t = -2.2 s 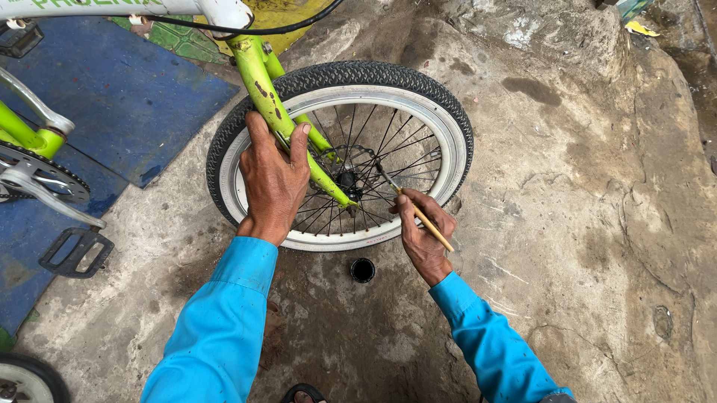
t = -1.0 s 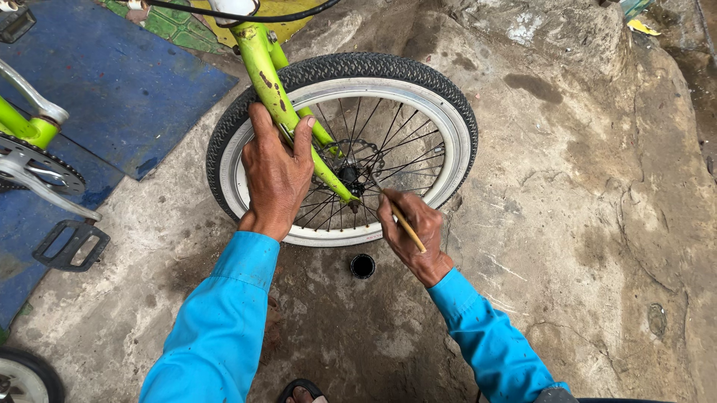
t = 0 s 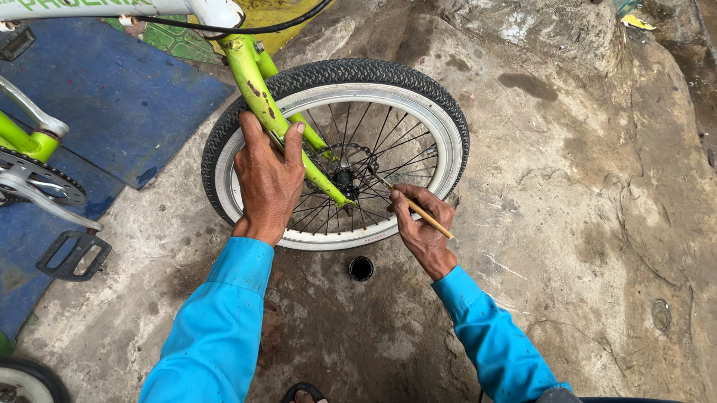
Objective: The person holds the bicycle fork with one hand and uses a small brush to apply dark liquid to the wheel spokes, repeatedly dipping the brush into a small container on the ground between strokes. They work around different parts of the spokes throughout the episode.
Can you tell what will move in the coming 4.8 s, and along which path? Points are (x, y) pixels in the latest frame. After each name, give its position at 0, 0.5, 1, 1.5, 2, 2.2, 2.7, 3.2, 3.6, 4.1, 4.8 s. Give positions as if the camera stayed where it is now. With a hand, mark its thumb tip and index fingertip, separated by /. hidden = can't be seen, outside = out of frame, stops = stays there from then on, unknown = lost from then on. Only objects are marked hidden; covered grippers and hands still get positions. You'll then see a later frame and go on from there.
small wooden-handled paintbrush: (412, 205) (401, 211) (393, 211) (428, 188) (412, 228) (392, 243) (382, 255) (381, 257) (381, 254) (394, 240) (446, 190)
left hand: (302, 126)/(270, 125) (304, 126)/(271, 123) (305, 126)/(274, 122) (303, 126)/(271, 124) (306, 122)/(271, 111) (309, 120)/(271, 104) (315, 120)/(280, 108) (314, 120)/(277, 106) (314, 121)/(277, 108) (304, 126)/(273, 122) (301, 129)/(272, 131)
right hand: (394, 193)/(395, 188) (384, 197)/(385, 192) (378, 197)/(381, 194) (412, 171)/(414, 166) (402, 241)/(399, 238) (377, 252)/(379, 248) (364, 259)/(365, 257) (364, 260)/(366, 258) (365, 257)/(367, 255) (384, 250)/(383, 250) (430, 178)/(438, 162)

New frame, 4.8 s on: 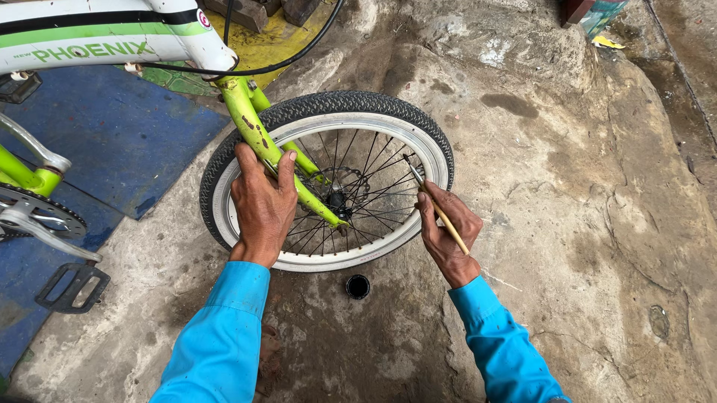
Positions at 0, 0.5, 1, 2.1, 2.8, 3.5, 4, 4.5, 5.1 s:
small wooden-handled paintbrush: (437, 207) (432, 204) (434, 202) (433, 200) (429, 205) (415, 212) (411, 219) (404, 232) (403, 232)
right hand: (420, 196)/(427, 180) (415, 190)/(421, 173) (418, 187)/(424, 172) (418, 187)/(423, 173) (413, 191)/(417, 175) (400, 199)/(401, 188) (396, 208)/(397, 197) (386, 218)/(384, 210) (382, 219)/(381, 211)

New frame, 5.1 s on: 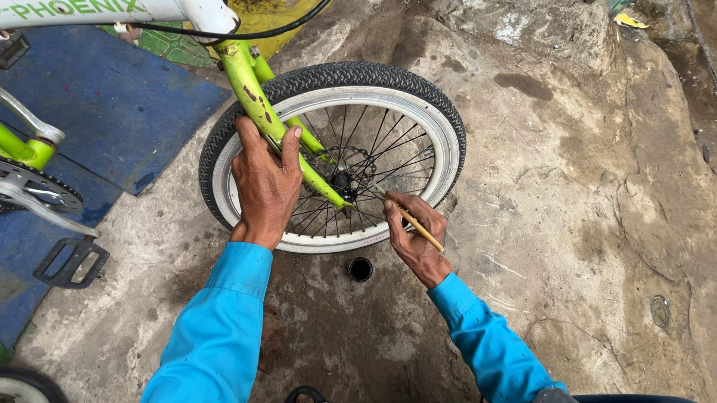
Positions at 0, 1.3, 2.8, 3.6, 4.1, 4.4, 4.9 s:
small wooden-handled paintbrush: (408, 216) (404, 222) (419, 199) (422, 181) (412, 183) (423, 203) (410, 192)
right hand: (387, 202)/(387, 194) (384, 210)/(384, 204) (401, 182)/(399, 175) (407, 167)/(410, 156) (396, 171)/(395, 163) (409, 191)/(409, 181) (391, 180)/(392, 169)

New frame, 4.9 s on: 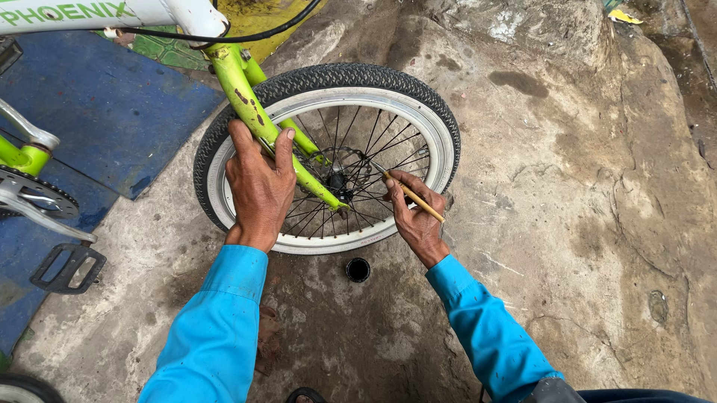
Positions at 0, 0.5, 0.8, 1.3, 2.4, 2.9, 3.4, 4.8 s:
small wooden-handled paintbrush: (407, 191) (424, 191) (411, 188) (418, 160) (429, 205) (409, 203) (388, 194) (379, 179)
right hand: (387, 180)/(388, 169) (408, 177)/(409, 167) (394, 178)/(394, 172) (403, 148)/(400, 145) (416, 186)/(416, 178) (391, 186)/(394, 178) (368, 185)/(368, 178) (364, 175)/(363, 173)

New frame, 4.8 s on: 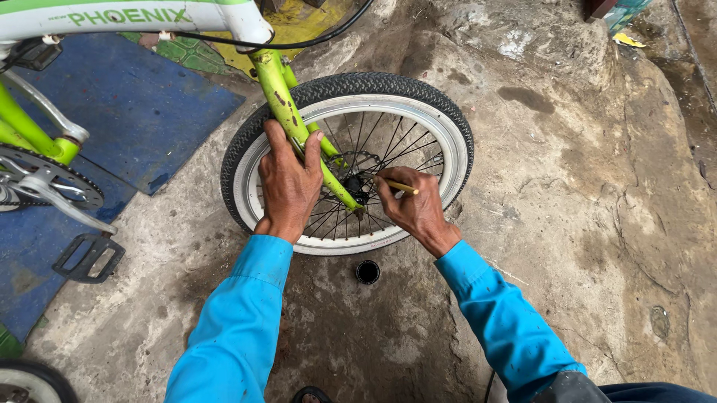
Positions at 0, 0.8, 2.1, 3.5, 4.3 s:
small wooden-handled paintbrush: (392, 184) (398, 182) (390, 181) (400, 239) (387, 260)
right hand: (378, 179)/(377, 177) (382, 175)/(383, 174) (376, 176)/(375, 173) (389, 243)/(387, 244) (371, 262)/(374, 260)

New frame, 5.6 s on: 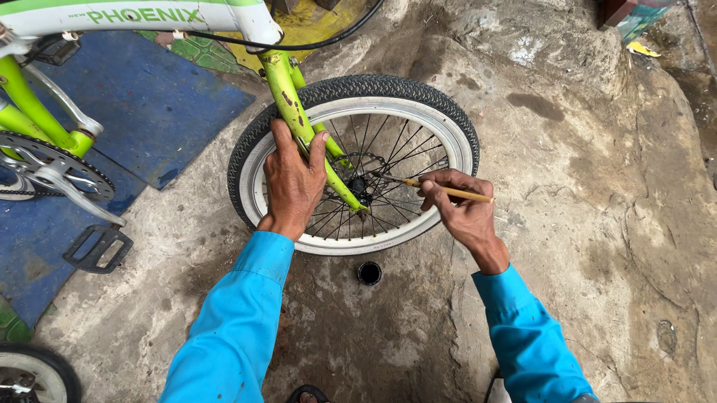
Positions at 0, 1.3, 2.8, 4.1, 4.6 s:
small wooden-handled paintbrush: (435, 188) (391, 185) (393, 173) (394, 185) (399, 181)
right hand: (426, 182)/(421, 181) (383, 187)/(379, 181) (382, 179)/(380, 174) (384, 185)/(381, 178) (390, 180)/(386, 175)

